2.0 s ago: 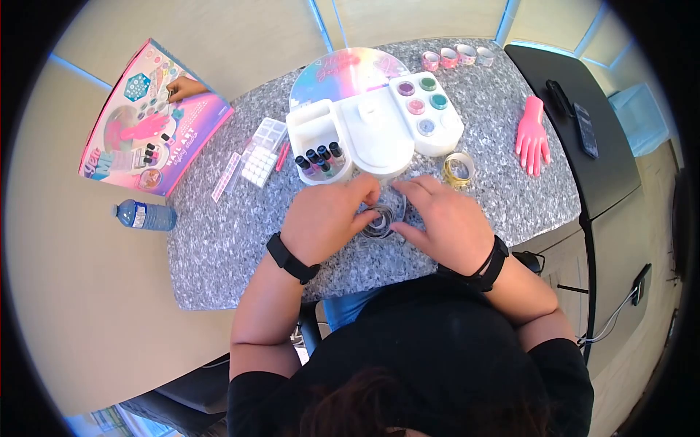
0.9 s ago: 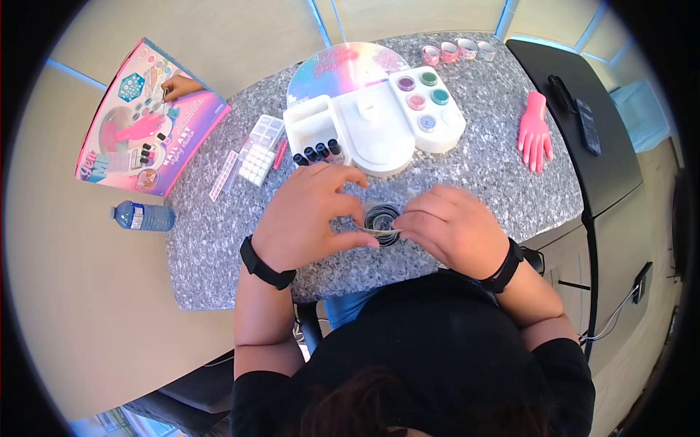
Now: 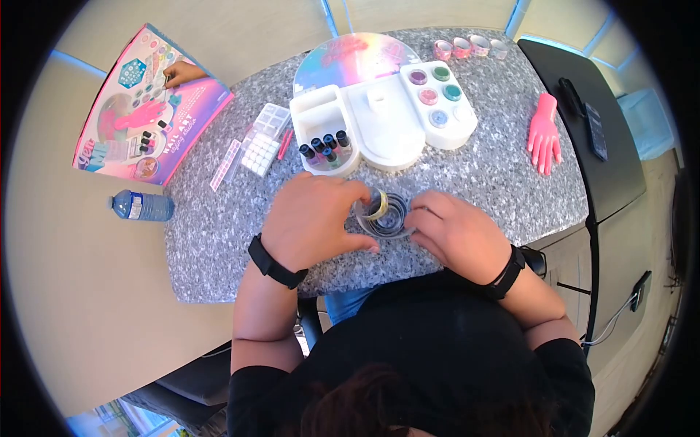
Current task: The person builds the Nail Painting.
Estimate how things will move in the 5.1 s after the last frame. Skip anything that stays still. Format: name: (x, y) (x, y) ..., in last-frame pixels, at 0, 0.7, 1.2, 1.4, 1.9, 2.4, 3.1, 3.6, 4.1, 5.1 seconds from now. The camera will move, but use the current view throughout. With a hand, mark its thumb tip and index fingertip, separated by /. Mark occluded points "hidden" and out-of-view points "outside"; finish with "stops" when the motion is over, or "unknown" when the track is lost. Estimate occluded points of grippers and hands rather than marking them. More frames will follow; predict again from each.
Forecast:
coil of nested sticker strips: (387, 216) (398, 217) (400, 210) (401, 213) (396, 210) (388, 174) hidden hidden hidden hidden
yellow sticker roll: (377, 208) (395, 206) (412, 201) (413, 196) (409, 199) (396, 186) (303, 119) (305, 127) stops
pink sticker roll: (442, 50) (442, 50) (442, 50) (442, 50) (442, 50) (442, 50) (442, 50) (443, 51) (443, 52) (421, 228)
pink patterned sticker roll: (462, 48) (462, 48) (462, 48) (462, 48) (462, 48) (462, 48) (462, 48) (457, 49) (453, 50) (421, 195)
left hand: (374, 247)/(363, 201) (390, 241)/(383, 207) (384, 233)/(380, 219) (380, 230)/(379, 216) (378, 230)/(379, 216) (380, 205)/(376, 191) (212, 117)/(247, 98) (215, 124)/(251, 101) (236, 120)/(266, 103) (394, 203)/(397, 191)
right hand: (418, 237)/(414, 224) (422, 204)/(406, 194) (455, 191)/(441, 189) (458, 192)/(447, 191) (451, 207)/(437, 201) (419, 200)/(418, 172) (310, 116)/(299, 82) (407, 41)/(405, 24) (456, 49)/(450, 46) (441, 223)/(439, 214)

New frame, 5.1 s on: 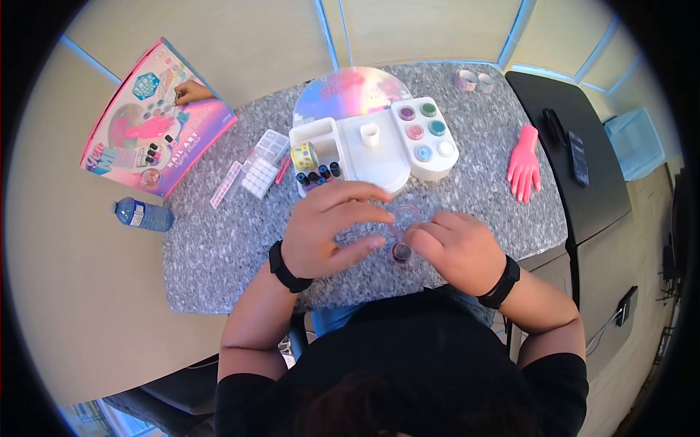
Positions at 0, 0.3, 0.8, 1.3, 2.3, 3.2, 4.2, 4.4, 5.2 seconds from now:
pink sticker roll: (401, 252) (401, 252) (401, 252) (397, 251) (398, 240) (386, 236) (390, 244) stops
pink patterned sticker roll: (402, 222) (393, 243) (398, 250) (394, 251) (397, 243) (387, 238) (389, 245) stops
pale pink sticker roll: (466, 81) (466, 81) (466, 81) (466, 81) (466, 81) (461, 167) (452, 190) (452, 190) (386, 255)
left hand: (378, 229)/(381, 219) (378, 260)/(372, 245) (373, 269)/(370, 254) (386, 256)/(376, 240) (383, 251)/(396, 226) (383, 265)/(381, 238) (374, 221)/(377, 196) (382, 221)/(378, 194) (362, 264)/(355, 247)
right hand: (421, 247)/(418, 239) (423, 261)/(409, 248) (427, 269)/(420, 263) (419, 271)/(414, 265) (483, 107)/(480, 89) (472, 176)/(471, 172) (409, 258)/(402, 248) (426, 224)/(424, 209) (415, 262)/(411, 254)

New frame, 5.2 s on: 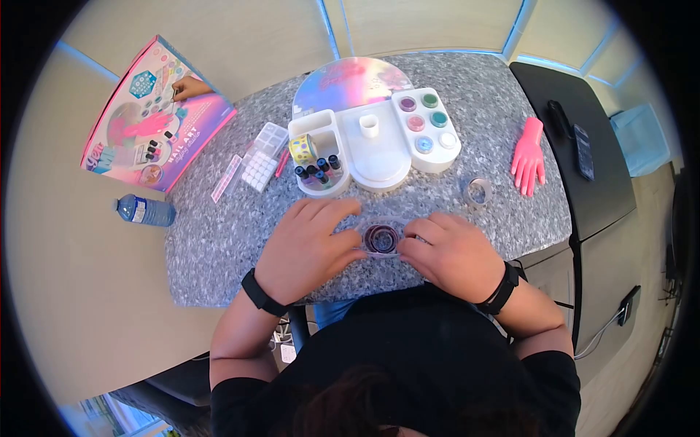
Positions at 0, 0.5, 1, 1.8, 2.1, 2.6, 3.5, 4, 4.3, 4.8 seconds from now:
pink sticker roll: (381, 239) (381, 239) (381, 239) (381, 239) (381, 239) (377, 236) (389, 244) (391, 251) (394, 258) (395, 261)
white dotted sticker roll: (479, 192) (479, 192) (447, 197) (390, 264) (388, 264) (386, 237) (398, 241) (396, 261) (401, 255) (402, 255)
left hand: (361, 258)/(353, 242) (360, 264)/(356, 243) (369, 256)/(365, 228) (357, 266)/(355, 259) (361, 269)/(355, 260) (370, 253)/(359, 229) (372, 256)/(377, 246) (375, 270)/(384, 253) (383, 277)/(385, 266) (387, 280)/(387, 270)
right hand: (415, 257)/(410, 249) (420, 247)/(413, 232) (462, 209)/(468, 195) (419, 267)/(421, 259) (427, 264)/(429, 256) (406, 248)/(398, 210) (414, 230)/(416, 212) (418, 262)/(433, 247) (428, 240)/(439, 240) (433, 222)/(442, 229)

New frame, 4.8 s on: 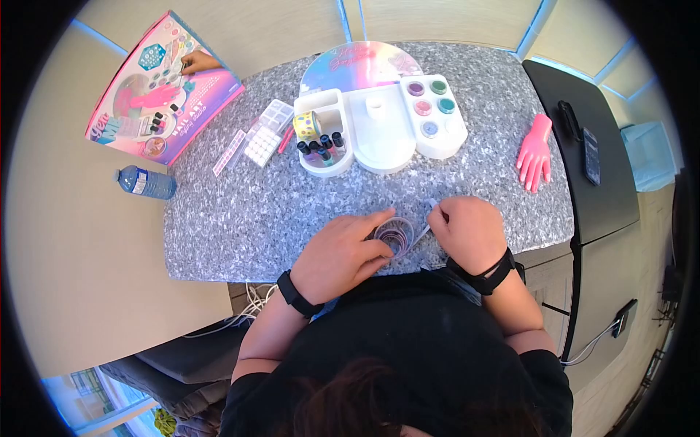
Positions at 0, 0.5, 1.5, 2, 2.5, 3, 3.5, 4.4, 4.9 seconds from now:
white dotted sticker roll: (400, 237) (393, 232) (322, 108) (311, 108) (316, 100) (324, 97) (327, 94) (329, 118) (328, 119)
left hand: (383, 263)/(383, 253) (382, 259)/(383, 249) (322, 127)/(312, 106) (312, 128)/(308, 112) (316, 124)/(309, 119) (317, 128)/(312, 117) (317, 127)/(313, 113) (283, 110)/(289, 109) (244, 106)/(271, 103)
right hand: (434, 207)/(443, 216) (406, 219)/(410, 218) (312, 110)/(321, 89) (325, 114)/(311, 87) (317, 116)/(312, 79) (324, 106)/(313, 75) (324, 107)/(317, 74) (333, 126)/(330, 101) (417, 73)/(416, 63)

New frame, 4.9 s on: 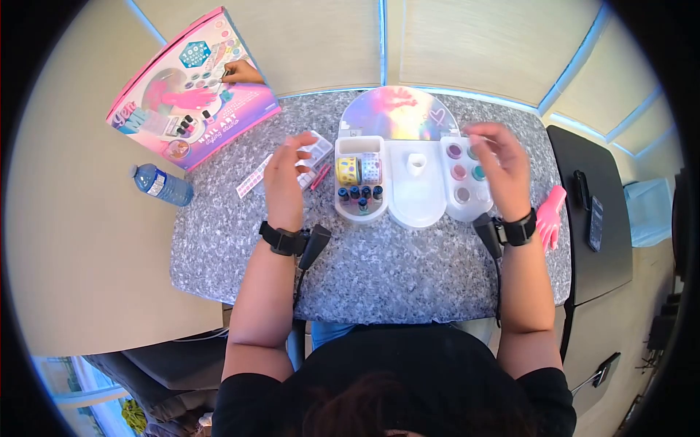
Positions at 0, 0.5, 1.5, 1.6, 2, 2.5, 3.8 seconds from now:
clear compartment case of nails: (315, 149) (313, 155) (321, 131) (334, 122) (366, 131) (363, 126) (363, 126)
white adhesive tab sheet: (305, 178) (305, 178) (305, 178) (305, 178) (305, 178) (305, 178) (363, 139)
left hand: (289, 136)/(315, 138) (310, 163)/(294, 146) (304, 109)/(295, 98) (311, 104)/(306, 84) (341, 123)/(342, 101) (299, 196)/(297, 163) (336, 139)/(329, 129)
right hand: (466, 143)/(465, 132) (522, 145)/(515, 139) (512, 145)/(507, 141) (510, 146)/(505, 141) stops

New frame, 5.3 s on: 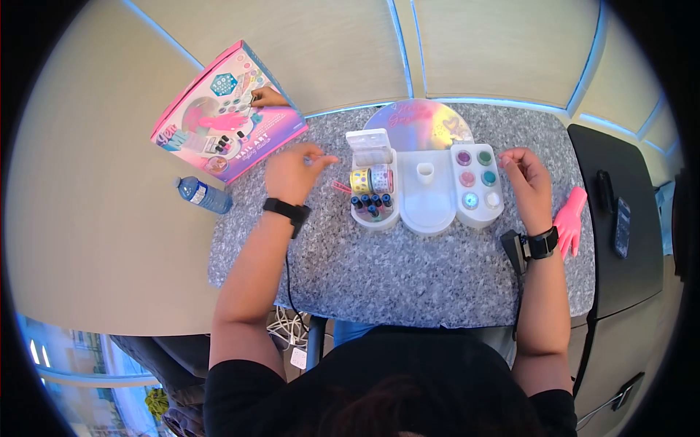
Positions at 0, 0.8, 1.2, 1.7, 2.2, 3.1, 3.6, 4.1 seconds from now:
flat pink nail sticker strip: hidden (327, 156) (360, 152) (369, 155) stops
pink tweezers: (341, 187) (341, 187) (341, 187) (341, 187) (338, 188) (322, 168) (424, 210) (443, 212)
left hand: (333, 157)/(319, 152) (329, 162)/(327, 154) (344, 147)/(345, 141) (353, 153)/(354, 148) (340, 194)/(342, 181) (317, 168)/(316, 162) (407, 211)/(412, 190) (411, 216)/(424, 189)
right hand: (504, 157)/(501, 154) (500, 159)/(497, 157) (501, 159)/(498, 157) (499, 159)/(497, 157) (498, 161)/(497, 159) (496, 163)/(494, 160) (438, 220)/(437, 199) (449, 212)/(444, 199)

